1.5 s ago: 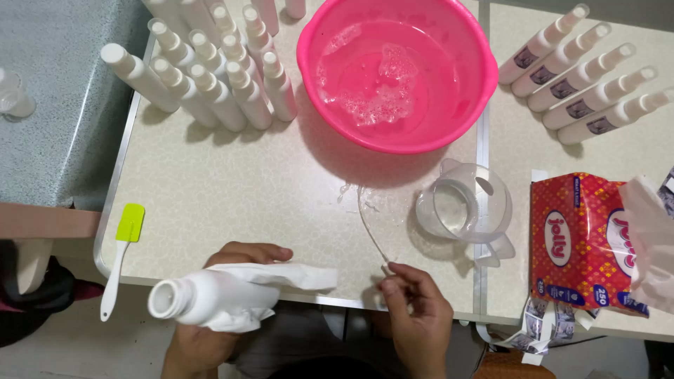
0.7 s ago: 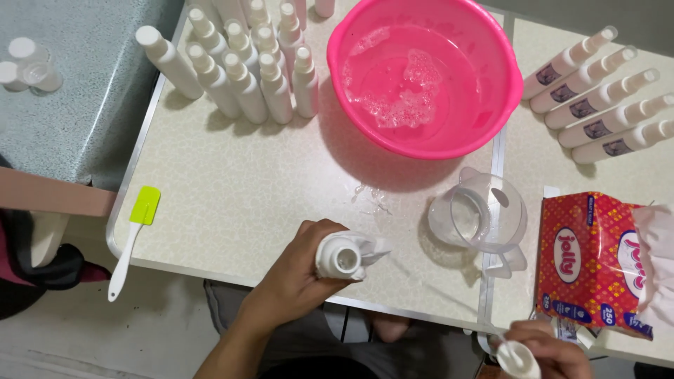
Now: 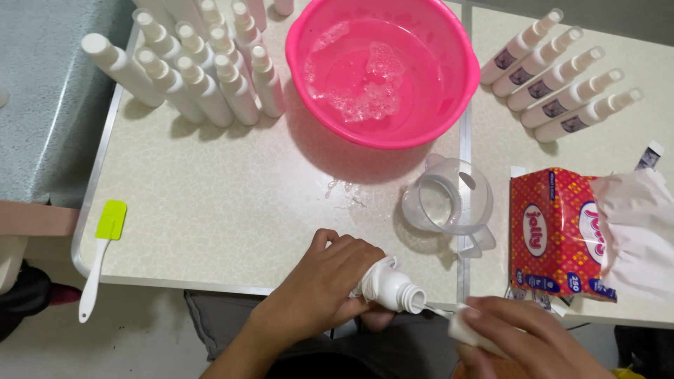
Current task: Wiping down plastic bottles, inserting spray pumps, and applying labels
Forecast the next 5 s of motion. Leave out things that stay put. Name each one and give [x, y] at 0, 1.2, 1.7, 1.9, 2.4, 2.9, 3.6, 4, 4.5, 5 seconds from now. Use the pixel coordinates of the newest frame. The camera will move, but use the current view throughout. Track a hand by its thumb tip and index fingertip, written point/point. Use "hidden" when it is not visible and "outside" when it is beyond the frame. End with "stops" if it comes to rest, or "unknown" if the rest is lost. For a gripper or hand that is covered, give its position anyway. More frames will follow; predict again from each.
white plastic bottle: [385, 285] [380, 274] [376, 278] [375, 271] [378, 277] [377, 269] [384, 280] [384, 290] [385, 310] [383, 304]
white spray pump with dip tube: [470, 328] [420, 278] [425, 293] [414, 279] [415, 276] [424, 274] [436, 296] [436, 281] [414, 249] [420, 240]
white tissue: [371, 278] [364, 276] [360, 278] [357, 272] [359, 284] [358, 275] [366, 284] [384, 315] [379, 344] [373, 337]
left hand: [386, 304]/[381, 268] [391, 301]/[379, 254] [389, 306]/[377, 253] [391, 301]/[377, 247] [383, 304]/[379, 259] [391, 290]/[380, 248] [398, 317]/[390, 257] [395, 334]/[408, 278] [373, 324]/[391, 327] [360, 308]/[412, 317]
right hand: [464, 343]/[463, 311] [382, 304]/[415, 233] [408, 320]/[391, 275] [443, 313]/[422, 295] [399, 290]/[399, 267] [416, 298]/[448, 266] [448, 309]/[419, 280] [455, 345]/[424, 256] [413, 281]/[380, 257] [440, 260]/[394, 202]

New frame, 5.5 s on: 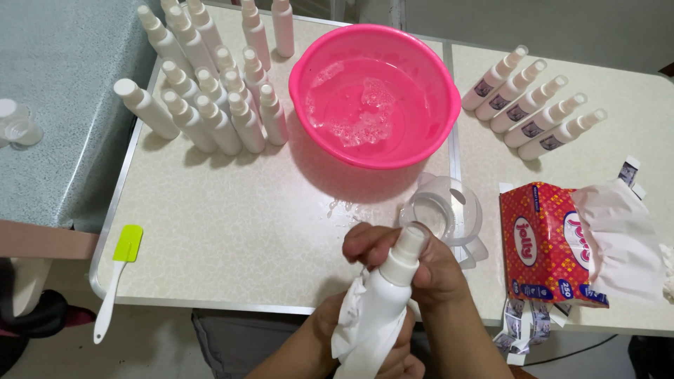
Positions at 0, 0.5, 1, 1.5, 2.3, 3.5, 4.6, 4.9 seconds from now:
white plastic bottle: [379, 314] [391, 301] [390, 302] [377, 276] [384, 302] [457, 238] [403, 259] [477, 288]
white spray pump with dip tube: [405, 253] [417, 254] [408, 261] [395, 240] [421, 242] [517, 195] [447, 211] [525, 221]
white tissue: [356, 328] [386, 334] [394, 335] [399, 313] [407, 309] [279, 178] [370, 219] [410, 266]
left hand: [373, 286]/[370, 346] [375, 306]/[390, 303] [390, 318]/[407, 309] [402, 289]/[406, 267] [336, 288]/[357, 285] [263, 188]/[254, 168] [375, 240]/[387, 235] [383, 286]/[397, 271]
right hand: [418, 278]/[374, 261] [422, 277]/[392, 255] [414, 288]/[388, 261] [397, 266]/[377, 240] [428, 263]/[396, 245] [518, 212]/[496, 192] [445, 230]/[427, 201] [553, 239]/[505, 228]

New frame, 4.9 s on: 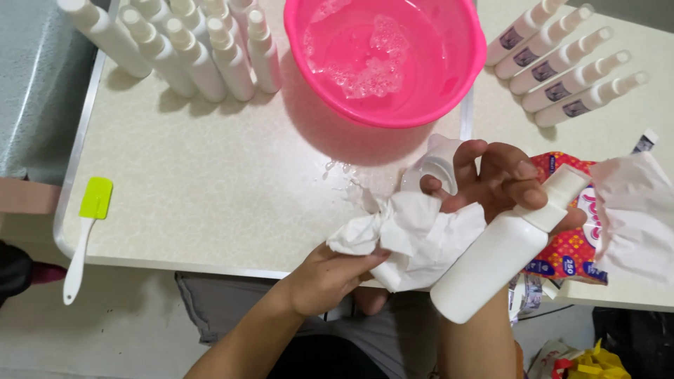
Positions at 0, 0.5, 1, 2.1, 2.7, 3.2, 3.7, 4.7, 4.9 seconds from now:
white plastic bottle: [488, 267] [495, 271] [462, 264] [426, 288] [390, 272] [385, 275] [377, 294] [392, 319] [368, 312]
white spray pump with dip tube: [554, 197] [573, 215] [528, 210] [471, 227] [426, 244] [433, 247] [407, 276] [462, 283] [389, 295]
white tissue: [411, 238] [404, 221] [398, 250] [414, 288] [391, 221] [380, 258] [364, 291] [359, 317] [358, 299]
left hand: [381, 257]/[397, 242] [394, 236]/[399, 184] [405, 275]/[412, 237] [364, 222]/[432, 247] [372, 234]/[402, 197] [365, 278]/[366, 253] [379, 337]/[400, 314] [361, 361]/[398, 340] [375, 358]/[399, 334]
right hand: [580, 218]/[532, 205] [599, 230]/[553, 230] [551, 230]/[498, 218] [489, 250]/[446, 232] [423, 282]/[396, 234] [427, 282]/[408, 238] [403, 319]/[381, 269] [480, 337]/[430, 275] [398, 346]/[364, 292]

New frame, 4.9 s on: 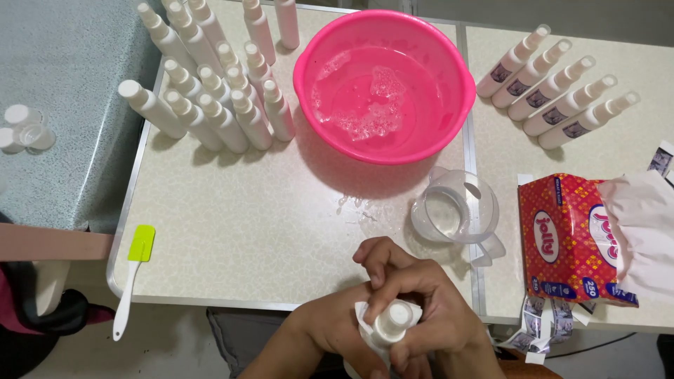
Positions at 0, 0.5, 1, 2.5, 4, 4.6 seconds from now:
white plastic bottle: [380, 337] [386, 298] [395, 349] [395, 336] [417, 339] [402, 328]
white spray pump with dip tube: [395, 319] [400, 279] [429, 308] [451, 306] [450, 325] [436, 310]
white tissue: [373, 326] [373, 295] [373, 350] [363, 337] [381, 331] [396, 315]
left hand: outside/[415, 360] [422, 349]/[399, 308] outside/[412, 356] [388, 356]/[380, 347] [415, 333]/[417, 326] [397, 312]/[413, 306]
right hand: [404, 366]/[373, 318] [369, 300]/[404, 286] [443, 355]/[406, 302] [458, 336]/[427, 300] [465, 342]/[421, 327] [428, 335]/[417, 295]

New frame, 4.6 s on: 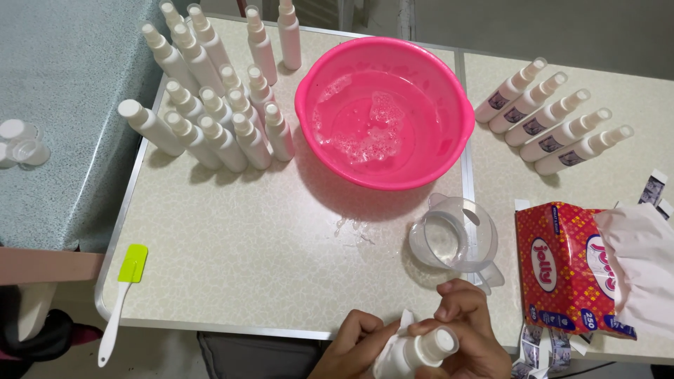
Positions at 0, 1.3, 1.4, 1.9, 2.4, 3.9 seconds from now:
white plastic bottle: [398, 361] [390, 338] [395, 339] [404, 341] [407, 345] [402, 310]
white spray pump with dip tube: [434, 346] [414, 361] hidden hidden hidden [463, 343]
white tissue: [392, 345] [377, 308] [382, 310] [397, 306] [377, 319] [354, 279]
left hand: [393, 343]/[409, 335] [363, 332]/[387, 321] [370, 335]/[392, 323] [379, 325]/[398, 308] [378, 335]/[393, 317] [352, 297]/[362, 274]
right hand: [426, 375]/[414, 329] [423, 351]/[414, 346] [428, 342]/[427, 343] [430, 351]/[428, 365] [424, 353]/[434, 360] [434, 336]/[446, 314]

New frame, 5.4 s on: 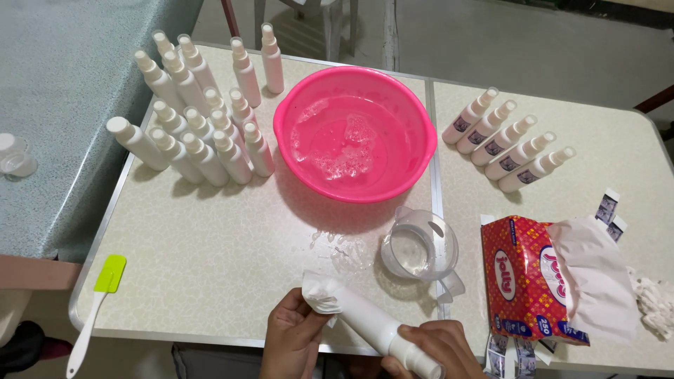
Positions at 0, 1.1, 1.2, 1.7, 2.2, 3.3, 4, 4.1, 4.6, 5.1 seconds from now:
white plastic bottle: [368, 320] [365, 314] [364, 312] [351, 308] [343, 304] [350, 310] [348, 306] [350, 306] [361, 307] [366, 314]
white spray pump with dip tube: [415, 359] [409, 352] [409, 352] [393, 348] [385, 349] [393, 351] [390, 345] [393, 345] [402, 345] [407, 352]
white tissue: [321, 293] [332, 278] [333, 276] [321, 280] [315, 270] [317, 278] [321, 273] [319, 273] [329, 275] [334, 279]
left hand: [333, 309]/[323, 289] [327, 299]/[329, 277] [323, 297]/[338, 275] [310, 294]/[322, 286] [307, 293]/[325, 278] [309, 292]/[314, 294] [308, 292]/[331, 283] [309, 292]/[329, 291] [320, 292]/[335, 294] [322, 296]/[341, 283]
right hand: [381, 355]/[404, 326] [375, 351]/[399, 324] [372, 351]/[396, 323] [358, 348]/[384, 324] [349, 345]/[377, 322] [362, 354]/[388, 326] [360, 343]/[382, 323] [362, 346]/[385, 322] [369, 347]/[394, 320] [375, 349]/[398, 327]

